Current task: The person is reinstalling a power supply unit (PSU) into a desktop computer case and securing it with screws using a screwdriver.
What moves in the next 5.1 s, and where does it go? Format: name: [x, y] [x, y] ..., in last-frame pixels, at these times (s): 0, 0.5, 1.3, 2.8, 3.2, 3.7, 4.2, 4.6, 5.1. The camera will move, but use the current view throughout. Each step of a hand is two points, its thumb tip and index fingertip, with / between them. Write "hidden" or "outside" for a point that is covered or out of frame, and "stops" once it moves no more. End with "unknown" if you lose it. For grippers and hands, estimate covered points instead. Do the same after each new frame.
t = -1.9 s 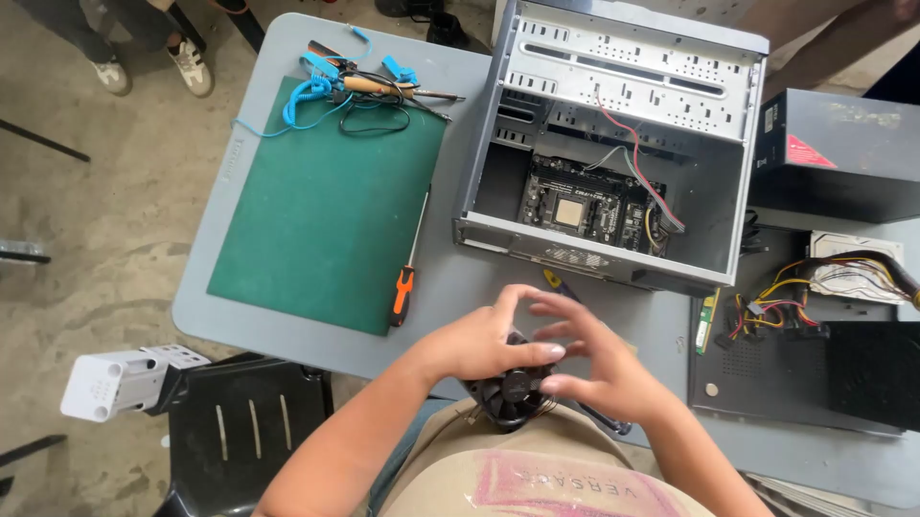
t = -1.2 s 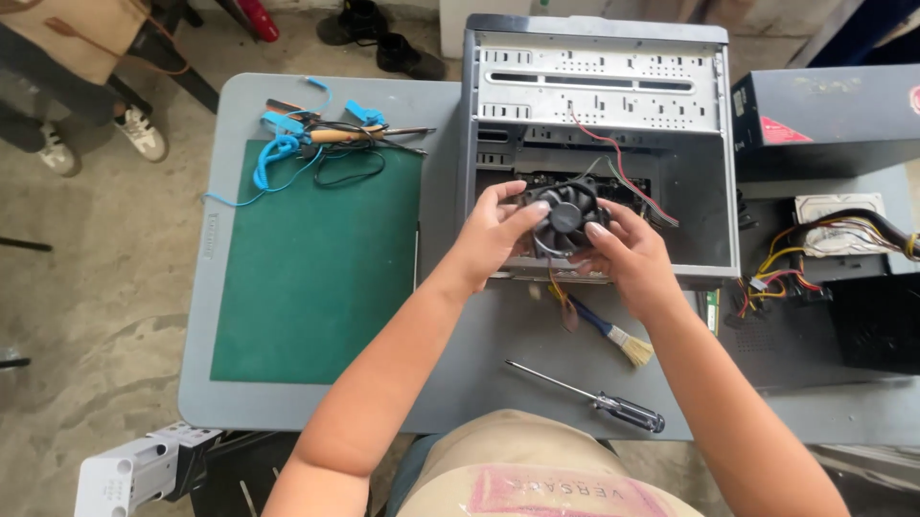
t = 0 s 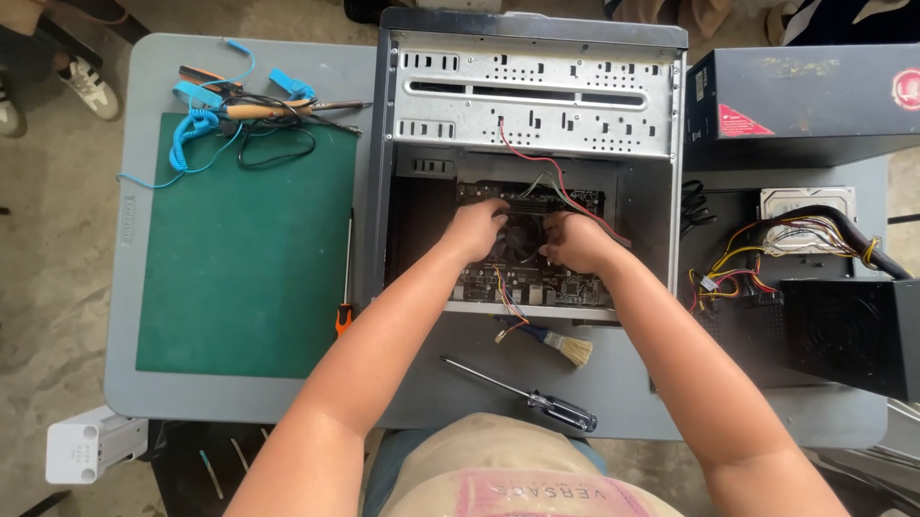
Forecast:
left hand: [501, 216]/[505, 208] [493, 223]/[490, 212] [486, 222]/[491, 215] [497, 228]/[494, 227] [494, 219]/[493, 237] [502, 219]/[503, 227] [493, 226]/[490, 221] stops
right hand: [545, 252]/[547, 228] [535, 258]/[544, 238] [542, 250]/[546, 241] [560, 250]/[563, 264] [556, 251]/[561, 270] [562, 250]/[566, 264] [550, 247]/[552, 266] [544, 265]/[571, 266] [550, 238]/[563, 243]

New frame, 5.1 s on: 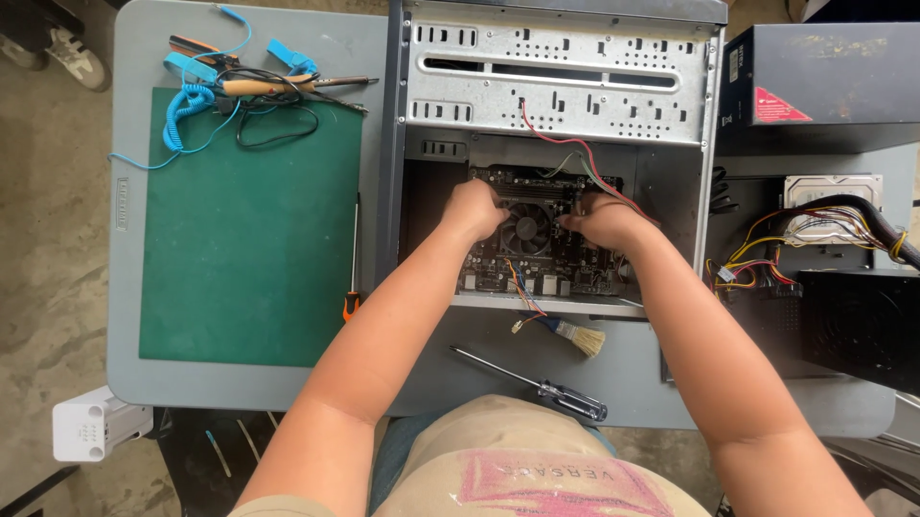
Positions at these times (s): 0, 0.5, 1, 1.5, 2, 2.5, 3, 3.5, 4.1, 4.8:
left hand: [506, 213]/[496, 204] [509, 213]/[499, 204] [506, 229]/[493, 210] [512, 235]/[497, 209] [504, 229]/[494, 206] [505, 227]/[494, 205] [499, 226]/[482, 208] [488, 235]/[488, 223] [485, 233]/[490, 220] [485, 231]/[486, 215]
right hand: [561, 223]/[574, 228] [560, 234]/[565, 251] [529, 249]/[552, 185] [530, 265]/[534, 197] [553, 248]/[567, 257] [561, 241]/[568, 254] [558, 243]/[570, 256] [554, 243]/[576, 250] [537, 257]/[569, 235] [546, 269]/[538, 200]

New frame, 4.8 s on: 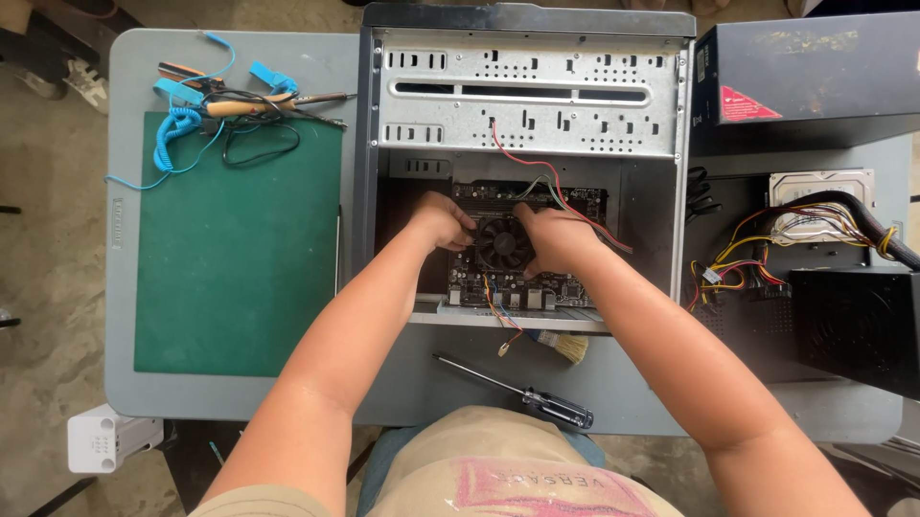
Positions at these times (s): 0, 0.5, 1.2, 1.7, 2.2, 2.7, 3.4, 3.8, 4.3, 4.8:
left hand: [471, 244]/[472, 227] [474, 246]/[469, 230] [472, 247]/[473, 226] [471, 245]/[474, 226] [470, 267]/[489, 260] [455, 243]/[463, 237] stops
right hand: [529, 281]/[520, 212] [533, 279]/[519, 217] [539, 280]/[519, 216] [534, 227]/[561, 213] [549, 281]/[548, 271] [495, 351]/[501, 352] [536, 297]/[537, 294] [534, 292]/[523, 286] [540, 288]/[534, 284] [542, 286]/[540, 284]

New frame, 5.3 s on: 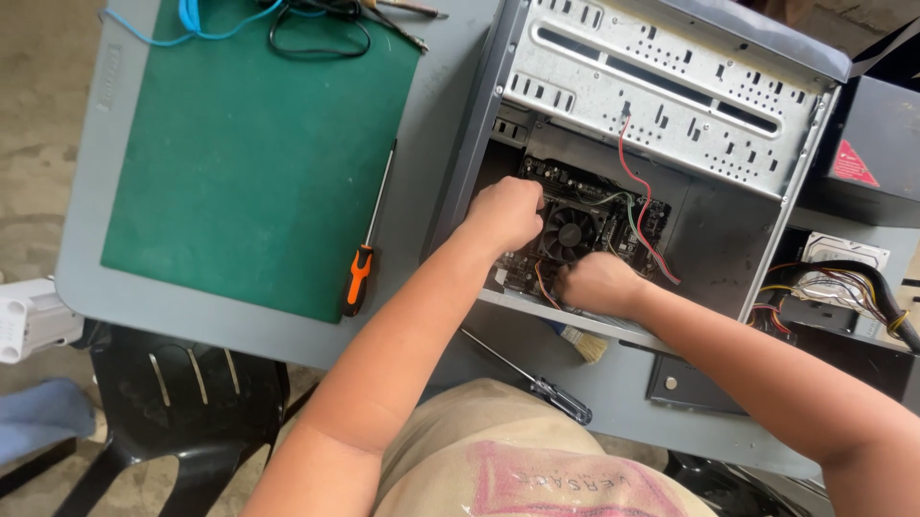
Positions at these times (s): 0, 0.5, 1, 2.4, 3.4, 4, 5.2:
screwdriver with dark clear handle: [533, 382] [533, 382] [533, 382] [533, 382] [541, 394] [541, 378] [630, 460]
red and white wire bundle: [647, 194] [647, 194] [647, 194] [647, 194] [565, 226] [704, 362] [806, 430]
left hand: [533, 218]/[537, 206] [536, 207]/[541, 200] outside/[806, 501] [645, 427]/[664, 358] [567, 233]/[554, 234] [672, 365]/[637, 357] [562, 319]/[580, 303]
right hand: [573, 283]/[577, 291] [582, 273]/[576, 274] outside [631, 498]/[659, 485] [565, 410]/[558, 387] [574, 387]/[576, 363] [894, 489]/[877, 475]

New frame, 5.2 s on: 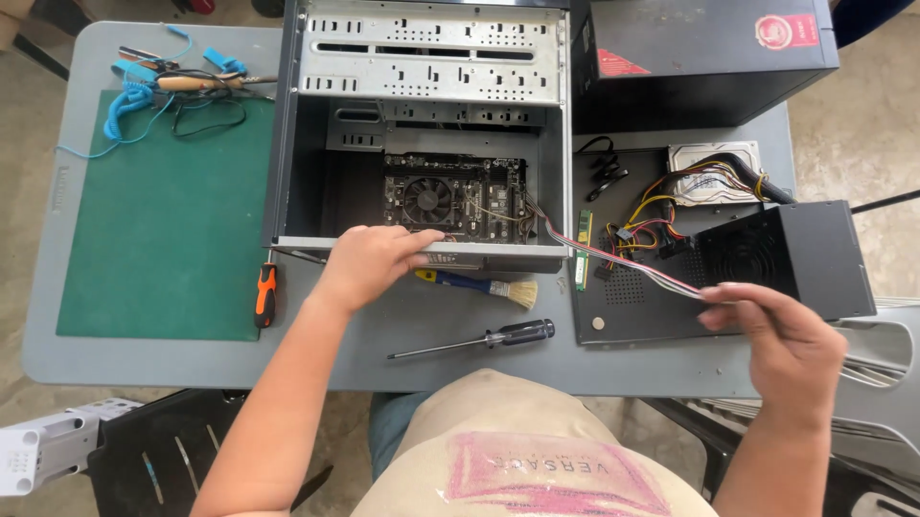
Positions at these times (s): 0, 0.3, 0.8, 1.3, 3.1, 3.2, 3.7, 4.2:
black power supply unit with cables: [782, 261] [782, 261] [782, 261] [782, 261] [891, 317] [839, 345] [404, 382] [378, 373]
red and white wire bundle: [618, 260] [614, 263] [600, 265] [585, 248] stops
open desktop computer case: [424, 126] [424, 126] [424, 126] [424, 126] [442, 104] stops
left hand: [425, 256]/[436, 237] [423, 243]/[429, 237] [418, 247]/[413, 231] [449, 355]/[455, 323] [459, 242]/[456, 176] [475, 264]/[453, 187] [316, 400]/[324, 319] [342, 399]/[351, 373]
right hand: [739, 297]/[722, 291] [706, 308]/[711, 296] [650, 346]/[646, 326] [524, 398]/[513, 388] [911, 395]/outside [817, 406]/[850, 355] [440, 386]/[480, 319] [420, 359]/[438, 335]

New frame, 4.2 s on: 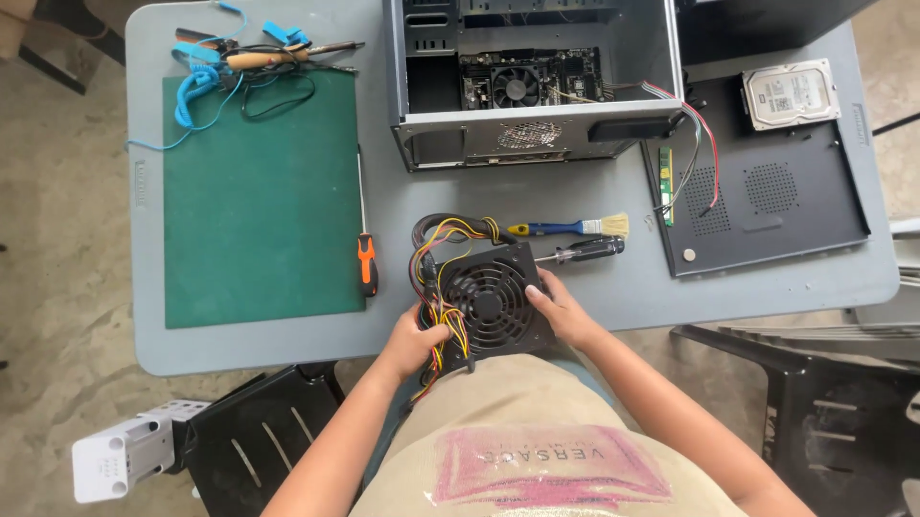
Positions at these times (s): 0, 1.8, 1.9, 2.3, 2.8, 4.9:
black power supply unit with cables: [486, 304] [546, 233] stops
blue and yellow paintbrush: [569, 227] [587, 198] [576, 198] [551, 235] [592, 203] [480, 190]
right hand: [525, 285]/[529, 268] [574, 176]/[571, 198] [561, 184]/[559, 201] [537, 236]/[532, 235] [582, 210]/[591, 196] unknown

